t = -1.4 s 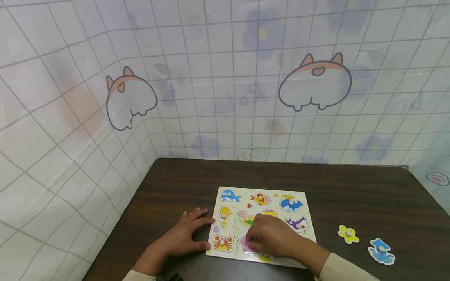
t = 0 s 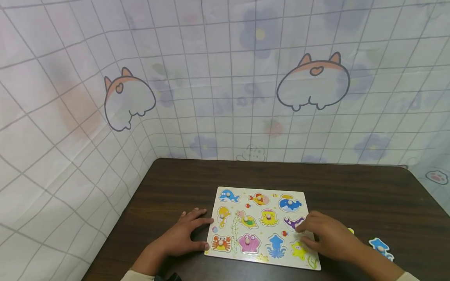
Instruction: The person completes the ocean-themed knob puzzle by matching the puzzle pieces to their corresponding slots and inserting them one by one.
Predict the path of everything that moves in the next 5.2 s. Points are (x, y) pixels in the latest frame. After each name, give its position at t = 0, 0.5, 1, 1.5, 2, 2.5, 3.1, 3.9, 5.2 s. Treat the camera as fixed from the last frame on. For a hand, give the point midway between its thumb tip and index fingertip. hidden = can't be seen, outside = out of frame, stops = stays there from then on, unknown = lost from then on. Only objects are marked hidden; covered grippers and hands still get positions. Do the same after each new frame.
blue squid puzzle piece: (380, 248) (380, 248) (380, 248) (380, 248) (380, 248) (380, 252) (361, 245) (330, 241) (289, 243)
right hand: (295, 233) (317, 233) (337, 237) (352, 240) (364, 242) (372, 246) (356, 244) (323, 240) (285, 239)

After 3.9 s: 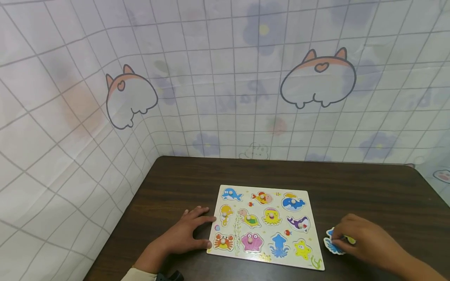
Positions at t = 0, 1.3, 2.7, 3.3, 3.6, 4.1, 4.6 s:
blue squid puzzle piece: (334, 242) (292, 243) (279, 246) stops
right hand: (326, 240) (288, 239) (271, 242) (272, 243) (278, 241) (295, 238) (315, 234)

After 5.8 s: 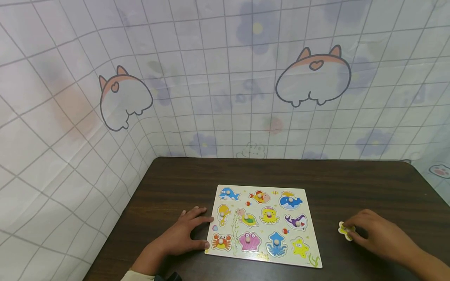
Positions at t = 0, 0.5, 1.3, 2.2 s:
yellow starfish puzzle piece: (347, 231) (343, 232) (324, 242) (300, 247)
right hand: (340, 229) (338, 233) (318, 241) (296, 246)

